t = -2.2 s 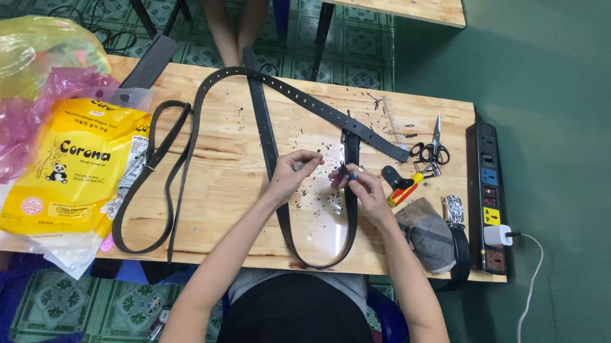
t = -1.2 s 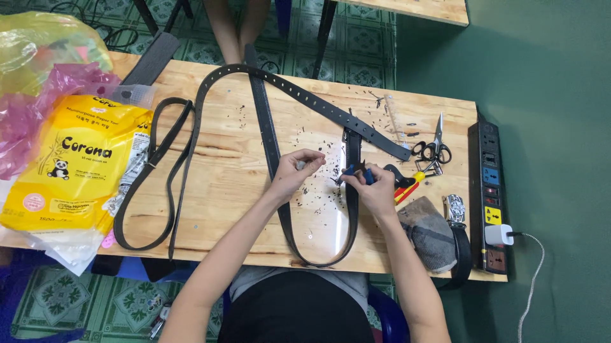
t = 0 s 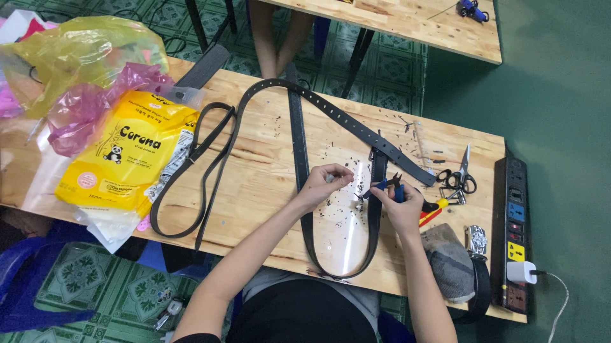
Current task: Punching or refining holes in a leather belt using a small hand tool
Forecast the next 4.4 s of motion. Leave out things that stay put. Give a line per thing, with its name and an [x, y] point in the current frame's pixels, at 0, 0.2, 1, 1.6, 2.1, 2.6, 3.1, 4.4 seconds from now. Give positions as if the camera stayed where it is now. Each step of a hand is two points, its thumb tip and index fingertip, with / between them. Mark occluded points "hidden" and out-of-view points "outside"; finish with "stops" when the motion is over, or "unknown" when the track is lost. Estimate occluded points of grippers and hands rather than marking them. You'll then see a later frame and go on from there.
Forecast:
blue-handled cutting pliers: [392, 186] [395, 184] [394, 183] [394, 183] [388, 186] [372, 196] [359, 196] [359, 199]
left hand: [354, 176]/[353, 173] [355, 178]/[354, 173] [353, 175]/[355, 172] [350, 171]/[353, 170] [351, 172]/[353, 172] [352, 176]/[354, 175] [355, 176]/[359, 177] [359, 186]/[361, 182]
right hand: [372, 189]/[387, 198] [371, 187]/[388, 197] [372, 186]/[387, 196] [370, 187]/[385, 197] [362, 184]/[375, 198] [381, 195]/[371, 203] [372, 201]/[359, 189] [368, 201]/[356, 191]

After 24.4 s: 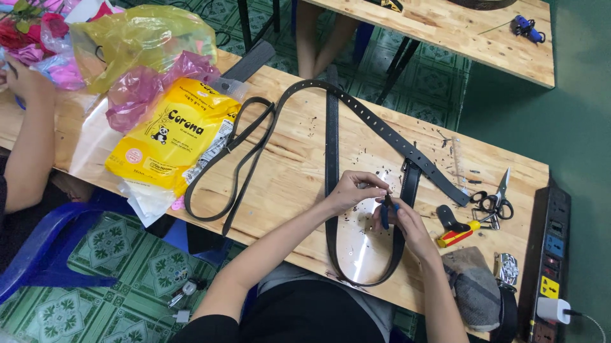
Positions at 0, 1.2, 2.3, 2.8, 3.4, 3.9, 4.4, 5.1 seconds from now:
blue-handled cutting pliers: [387, 208] [386, 210] [395, 206] [399, 206] [407, 203] [407, 209] [406, 211] [400, 207]
left hand: [389, 195]/[389, 184] [388, 198]/[389, 189] [387, 186]/[386, 177] [385, 183]/[388, 177] [386, 197]/[388, 186] [390, 204]/[394, 194] stops
right hand: [399, 207]/[379, 198] [403, 212]/[381, 203] [408, 209]/[384, 197] [416, 207]/[388, 193] [397, 205]/[400, 188] [391, 202]/[398, 191] [392, 204]/[393, 194] [393, 203]/[392, 193]

